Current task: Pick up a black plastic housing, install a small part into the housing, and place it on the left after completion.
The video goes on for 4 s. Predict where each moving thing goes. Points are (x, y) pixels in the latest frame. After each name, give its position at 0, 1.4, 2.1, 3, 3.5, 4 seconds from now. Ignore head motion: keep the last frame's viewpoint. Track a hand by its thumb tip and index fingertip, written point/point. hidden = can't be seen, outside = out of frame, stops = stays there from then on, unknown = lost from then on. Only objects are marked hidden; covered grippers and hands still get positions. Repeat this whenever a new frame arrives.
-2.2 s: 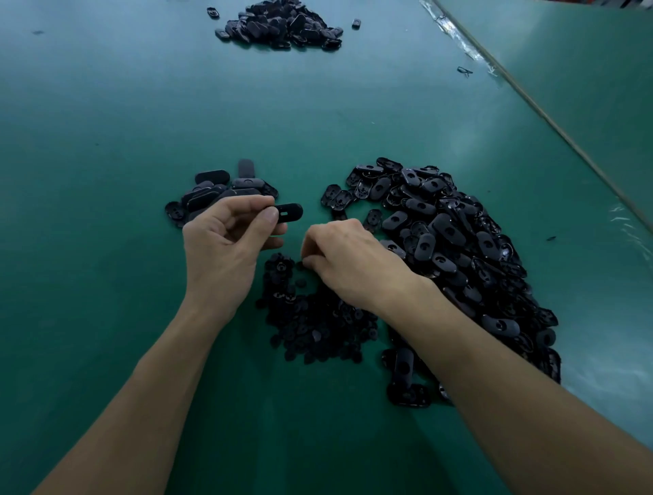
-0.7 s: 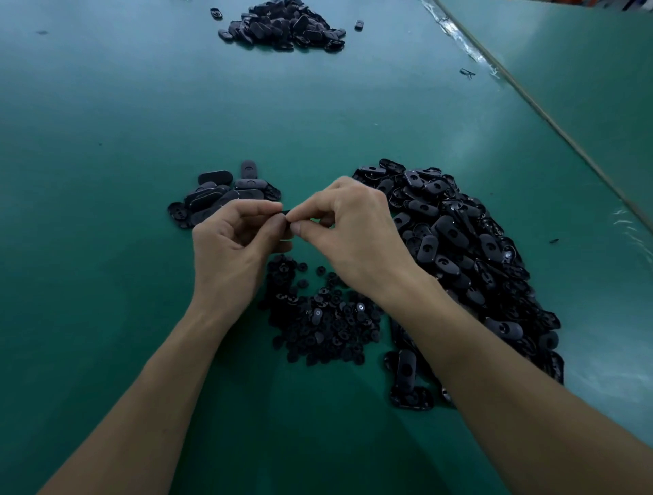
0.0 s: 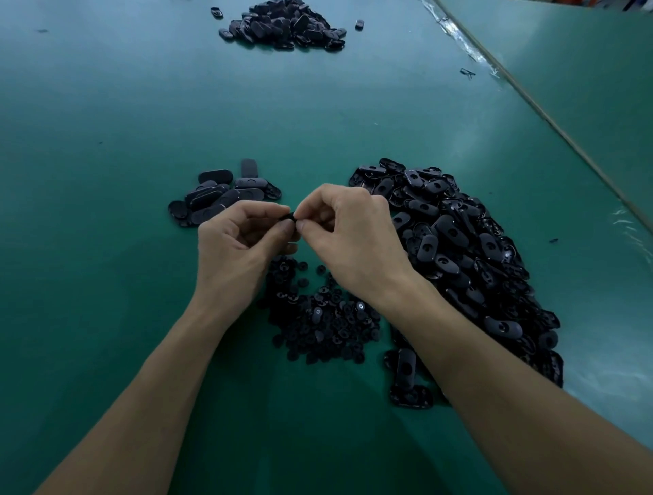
left hand: (293, 225)/(290, 213) (289, 225)/(280, 208) (283, 230)/(286, 220) (282, 217)/(273, 210) (293, 226)/(287, 214) (297, 236)/(295, 222)
right hand: (304, 218)/(295, 217) (297, 222)/(290, 216) (299, 223)/(287, 221) (291, 216)/(300, 231) (303, 226)/(298, 224) (301, 231)/(303, 229)

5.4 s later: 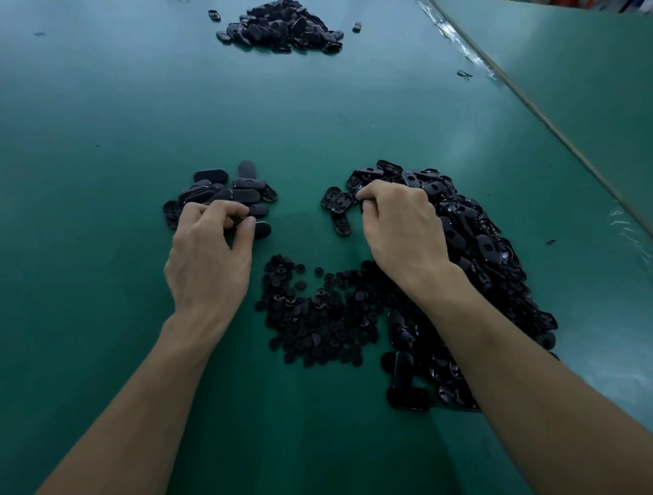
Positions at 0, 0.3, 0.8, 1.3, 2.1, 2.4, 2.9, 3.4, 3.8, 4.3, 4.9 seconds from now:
black oval plastic housing: (361, 202) (302, 221) (296, 223) (291, 229) (294, 236) (296, 238) (290, 231) (290, 225) (287, 223) (291, 228) (293, 227)
small black round insert: hidden hidden hidden (319, 273) (319, 268) (316, 253) (311, 227) (300, 228) (290, 228) (294, 227) hidden
left hand: (247, 216)/(244, 209) (289, 215)/(294, 209) (295, 225)/(291, 211) (303, 230)/(297, 206) (299, 230)/(287, 221) (301, 231)/(290, 222) (288, 224)/(274, 219) (282, 220)/(276, 214) (280, 219)/(276, 214) (289, 228)/(285, 219) (293, 232)/(289, 224)
right hand: (373, 196)/(360, 189) (312, 212)/(304, 209) (299, 218)/(310, 220) (313, 208)/(304, 215) (317, 264)/(312, 259) (314, 262)/(317, 258) (315, 222)/(310, 226) (303, 206)/(294, 203) (298, 229)/(291, 224) (307, 221)/(294, 219) (307, 220)/(293, 224)

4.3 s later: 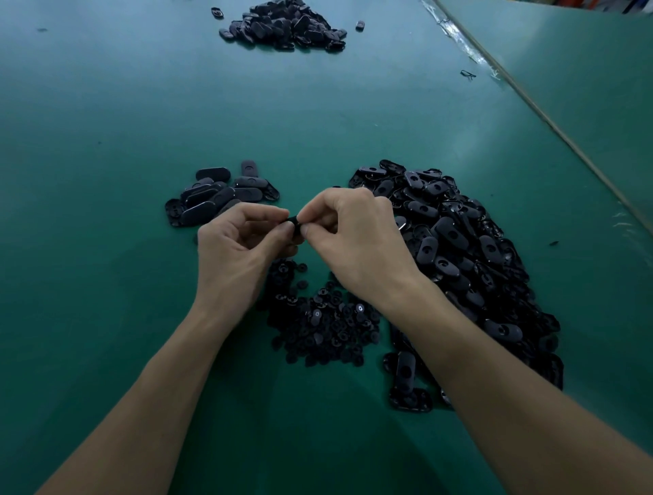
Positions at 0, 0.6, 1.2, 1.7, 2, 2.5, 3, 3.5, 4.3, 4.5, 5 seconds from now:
left hand: (292, 227)/(288, 218) (297, 232)/(292, 223) (296, 232)/(293, 222) (299, 235)/(299, 226) (298, 234)/(296, 225) (303, 237)/(299, 225) (295, 233)/(287, 220) (299, 235)/(296, 223) (298, 234)/(289, 219) (300, 235)/(291, 219) (303, 240)/(300, 227)
right hand: (310, 220)/(297, 218) (310, 219)/(297, 223) (308, 224)/(296, 225) (309, 229)/(295, 230) (313, 224)/(301, 226) (304, 228)/(294, 227) (304, 225)/(292, 225) (305, 229)/(296, 228) (310, 230)/(302, 220) (309, 231)/(305, 224) (312, 236)/(306, 232)

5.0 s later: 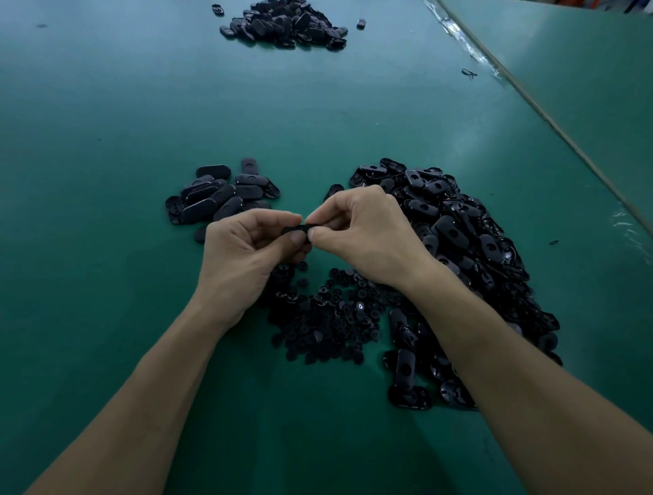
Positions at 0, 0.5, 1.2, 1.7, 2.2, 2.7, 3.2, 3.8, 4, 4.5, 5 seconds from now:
black oval plastic housing: (301, 229) (295, 225) (225, 217) hidden hidden hidden hidden hidden hidden hidden hidden
black oval plastic housing: hidden hidden hidden hidden (351, 205) (332, 231) (333, 235) (336, 239) (323, 246) (289, 232) (295, 231)
left hand: (303, 237)/(301, 224) (299, 232)/(294, 218) (236, 217)/(238, 201) (249, 216)/(250, 206) (255, 216)/(259, 210) (257, 218)/(262, 211) (258, 218)/(263, 209) (260, 217)/(264, 211) (260, 217)/(264, 211) (283, 205)/(280, 213) (276, 213)/(285, 222)
right hand: (312, 233)/(306, 229) (310, 227)/(301, 223) (325, 236)/(322, 210) (298, 261)/(304, 225) (287, 277)/(282, 256) (322, 238)/(315, 198) (338, 231)/(326, 223) (311, 240)/(317, 227) (317, 253)/(317, 226) (284, 239)/(297, 241) (296, 242)/(296, 230)

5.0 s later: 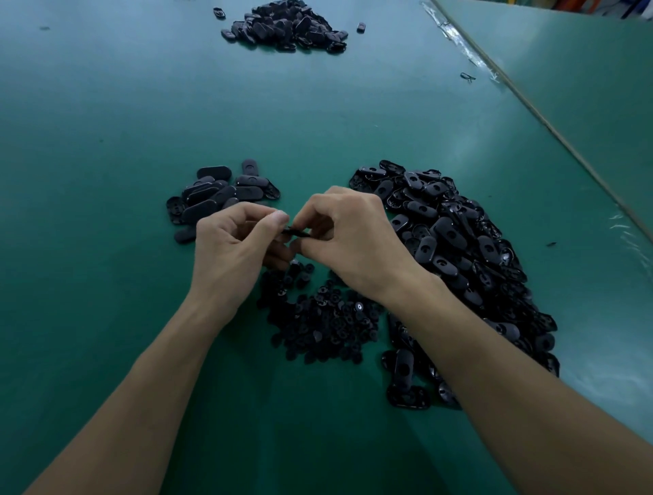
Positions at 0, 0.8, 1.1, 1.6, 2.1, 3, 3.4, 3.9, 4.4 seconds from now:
black oval plastic housing: (295, 232) (282, 216) (284, 217) (284, 218) (291, 223) (291, 226) (294, 228) (293, 230) (286, 227)
small black round insert: hidden (308, 269) (305, 252) hidden hidden (299, 228) (300, 229) hidden hidden
left hand: (276, 214)/(285, 223) (277, 220)/(275, 209) (278, 220)/(276, 210) (278, 221)/(277, 209) (292, 230)/(293, 213) (297, 234)/(295, 217) (297, 235)/(296, 221) (296, 233)/(295, 221) (293, 232)/(288, 221)
right hand: (296, 243)/(296, 231) (309, 265)/(305, 265) (301, 249)/(312, 261) (292, 232)/(309, 252) (305, 224)/(291, 212) (309, 226)/(299, 224) (309, 225)/(297, 225) (308, 224)/(294, 223) (307, 224)/(284, 225)

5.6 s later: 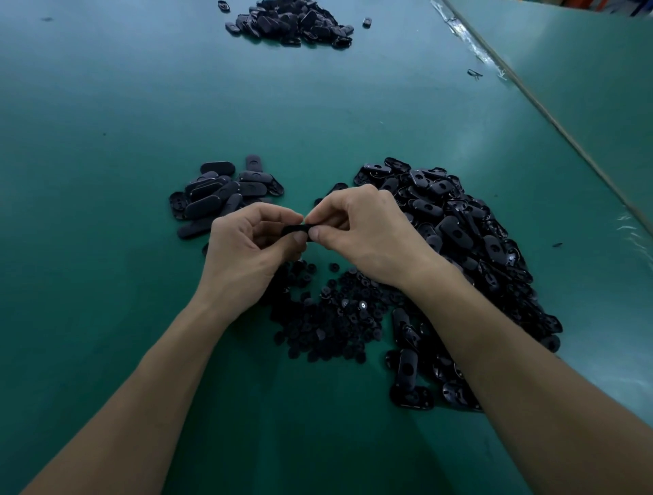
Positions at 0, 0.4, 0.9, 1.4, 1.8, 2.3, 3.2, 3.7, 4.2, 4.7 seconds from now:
black oval plastic housing: (299, 230) (300, 233) (298, 235) (257, 203) (237, 213) (238, 219) hidden hidden hidden hidden
black oval plastic housing: (321, 205) (321, 205) (321, 205) (321, 205) (321, 205) (326, 218) (278, 203) (284, 208) (267, 194) (270, 195)
left hand: (305, 236)/(300, 221) (310, 240)/(306, 225) (305, 239)/(302, 226) (257, 199)/(258, 189) (243, 210)/(235, 196) (257, 209)/(254, 205) (275, 202)/(274, 195) (279, 204)/(276, 192) (263, 202)/(262, 179) (262, 202)/(262, 178)
right hand: (312, 228)/(305, 224) (315, 229)/(308, 225) (314, 229)/(303, 227) (328, 227)/(317, 214) (341, 226)/(345, 196) (330, 223)/(322, 213) (293, 234)/(295, 212) (282, 260)/(273, 238) (277, 263)/(273, 258) (292, 248)/(281, 242)

